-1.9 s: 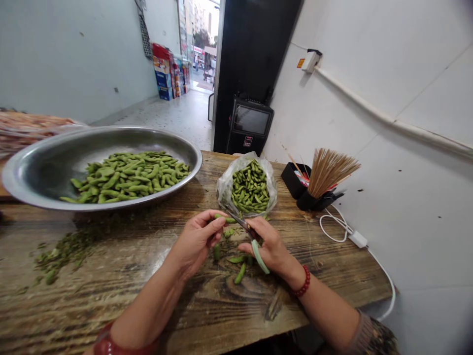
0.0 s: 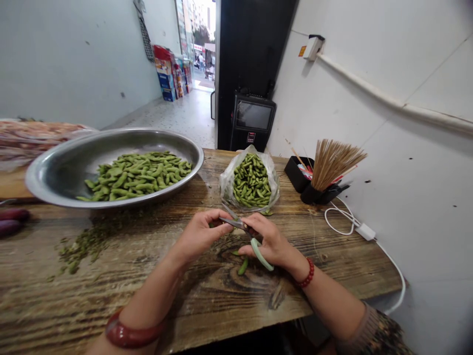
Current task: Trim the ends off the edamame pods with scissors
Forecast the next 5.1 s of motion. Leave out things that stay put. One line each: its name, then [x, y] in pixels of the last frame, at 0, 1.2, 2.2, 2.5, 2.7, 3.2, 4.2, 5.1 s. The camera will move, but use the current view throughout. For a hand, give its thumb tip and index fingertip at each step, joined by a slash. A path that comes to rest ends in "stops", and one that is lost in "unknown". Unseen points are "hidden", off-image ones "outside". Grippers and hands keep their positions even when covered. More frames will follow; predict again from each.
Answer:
scissors with pale green handle: [250, 234] [250, 232] [251, 232] [252, 230] [265, 218] [263, 218] [254, 231] [255, 233]
green edamame pod: [237, 253] [237, 253] [237, 253] [237, 253] [237, 253] [246, 250] [224, 219] [222, 219]
left hand: [235, 225]/[235, 226] [233, 222]/[232, 217] [234, 222]/[234, 221] [233, 220]/[231, 219] [228, 212]/[226, 223] [242, 255]/[244, 255] [238, 219]/[236, 220] [239, 222]/[236, 223]
right hand: [239, 255]/[237, 223] [240, 249]/[239, 219] [241, 247]/[239, 220] [244, 241]/[242, 219] [251, 227]/[253, 207] [251, 227]/[253, 208] [243, 247]/[241, 219] [243, 248]/[241, 227]

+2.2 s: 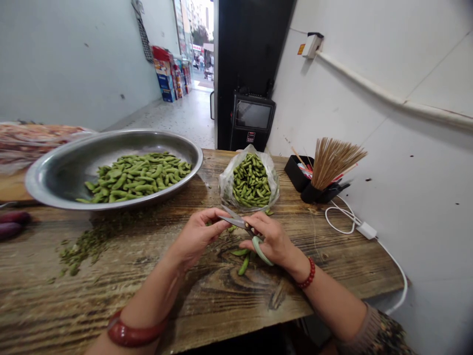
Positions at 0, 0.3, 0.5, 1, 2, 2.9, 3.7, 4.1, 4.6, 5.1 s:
scissors with pale green handle: [251, 232] [252, 230] [264, 218] [263, 218] [253, 231] [254, 233] [252, 229] [253, 229] [262, 220] [261, 219]
green edamame pod: [239, 252] [239, 252] [239, 252] [246, 250] [223, 220] [222, 220] [227, 215] [227, 212] [232, 230] hidden
left hand: [234, 222]/[233, 221] [232, 221]/[231, 220] [228, 212]/[225, 224] [242, 255]/[244, 255] [237, 219]/[235, 221] [238, 222]/[236, 223] [232, 217]/[226, 216] [231, 218]/[226, 215] [244, 230]/[243, 239] [242, 265]/[243, 266]
right hand: [241, 248]/[239, 221] [244, 242]/[242, 220] [251, 227]/[253, 207] [251, 228]/[252, 208] [243, 247]/[241, 219] [243, 249]/[240, 227] [240, 250]/[242, 219] [242, 245]/[242, 221] [249, 231]/[251, 209] [249, 230]/[251, 209]

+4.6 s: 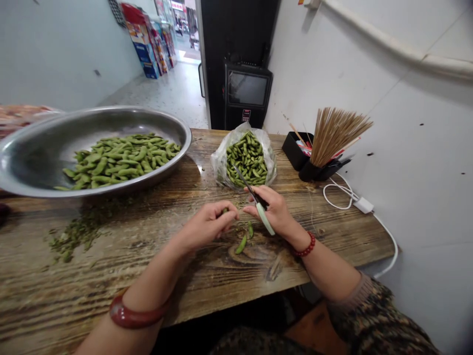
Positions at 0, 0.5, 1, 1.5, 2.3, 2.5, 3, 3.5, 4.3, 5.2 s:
scissors with pale green handle: [256, 200] [256, 199] [255, 202] [251, 207] [245, 213] [244, 213] [247, 210] [244, 211] [245, 210] [261, 189]
green edamame pod: [242, 245] [244, 242] [220, 199] [212, 197] [208, 201] [207, 200] [213, 195] [209, 199] [217, 201] hidden
left hand: [237, 211]/[237, 220] [238, 244]/[239, 245] [227, 204]/[227, 201] [225, 201]/[222, 200] [231, 207]/[225, 206] [231, 205]/[222, 207] [219, 195]/[215, 196] [223, 197]/[220, 199] [220, 198]/[217, 199] unknown
right hand: [243, 211]/[244, 190] [243, 210]/[244, 189] [241, 213]/[242, 192] [239, 222]/[240, 195] [234, 232]/[231, 204] [235, 230]/[232, 206] [235, 227]/[236, 197] [235, 229]/[232, 199] [237, 224]/[234, 201] [251, 201]/[252, 183]

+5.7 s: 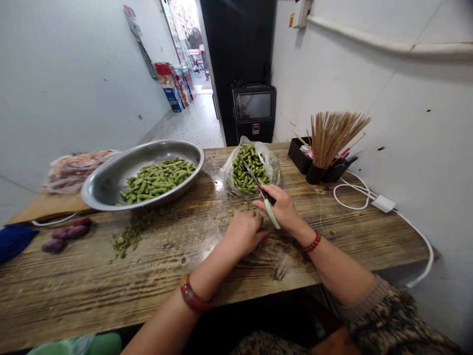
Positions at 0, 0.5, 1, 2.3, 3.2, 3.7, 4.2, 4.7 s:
scissors with pale green handle: [264, 194] [262, 197] [254, 209] [252, 215] stops
green edamame pod: [260, 230] [233, 203] [225, 202] [226, 210] [217, 206] [226, 201] stops
left hand: [263, 231]/[260, 227] [238, 204]/[239, 203] [232, 205]/[235, 201] [236, 212]/[235, 212] [225, 202]/[221, 206] [233, 205]/[232, 205] [235, 206]/[234, 206] [235, 207]/[235, 207]
right hand: [253, 202]/[255, 188] [251, 207]/[253, 190] [246, 222]/[244, 200] [243, 229]/[240, 212] [243, 229]/[238, 204] [243, 225]/[241, 205] [242, 232]/[239, 206] [243, 228]/[239, 209]

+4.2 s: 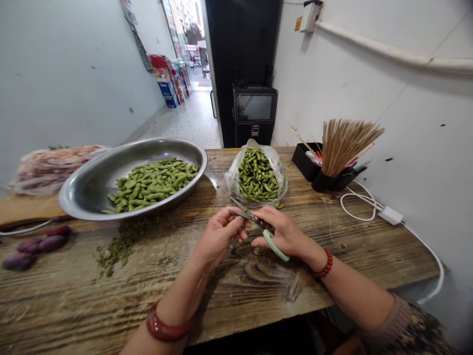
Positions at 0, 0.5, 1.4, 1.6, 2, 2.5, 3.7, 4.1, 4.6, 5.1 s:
scissors with pale green handle: [261, 226] [261, 225] [268, 212] [271, 212] [276, 203] [278, 202] [281, 199] [282, 199] [283, 197] [278, 198]
small pile of pod trimmings: [246, 226] [246, 226] [246, 226] [246, 226] [245, 225] [244, 225] [190, 250] hidden hidden hidden
left hand: [246, 218]/[244, 217] [247, 218]/[246, 218] [221, 205]/[220, 209] unknown
right hand: [253, 247]/[248, 217] [253, 242]/[249, 219] [259, 224]/[259, 207] [261, 221]/[261, 205] [266, 210]/[266, 195] [267, 210]/[267, 195] [270, 209]/[270, 194] [270, 206]/[271, 191] [270, 205]/[272, 189] [267, 206]/[268, 193]

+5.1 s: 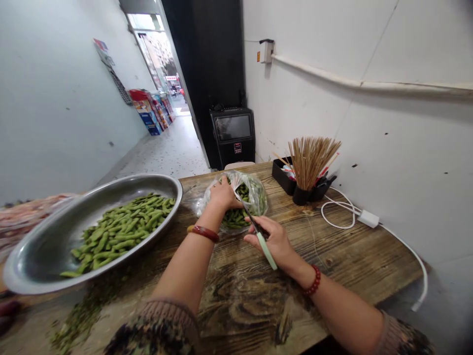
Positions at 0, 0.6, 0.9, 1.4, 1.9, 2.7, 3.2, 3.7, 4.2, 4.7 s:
scissors with pale green handle: [256, 227] [257, 224] [260, 227] [264, 224] [262, 226] [261, 228] [263, 228] [258, 232] [244, 249] [245, 251]
handful of edamame pods: [232, 197] [232, 199] [239, 209] [243, 254] [243, 260] [243, 260] [245, 263] [246, 267] [238, 272] [238, 272]
left hand: [244, 205]/[236, 181] [236, 198]/[241, 186] [236, 220]/[246, 210] [233, 234]/[242, 225] [244, 229]/[234, 202] [244, 224]/[244, 210] [238, 277]/[251, 244] [239, 296]/[245, 263] [219, 257]/[228, 247] [187, 250]/[193, 240]
right hand: [245, 238]/[245, 223] [247, 233]/[247, 218] [248, 234]/[248, 218] [252, 232]/[252, 216] [250, 234]/[250, 218] [250, 236]/[249, 220] [251, 237]/[250, 220] [246, 242]/[246, 224] [240, 259]/[235, 241] [240, 262]/[236, 244]

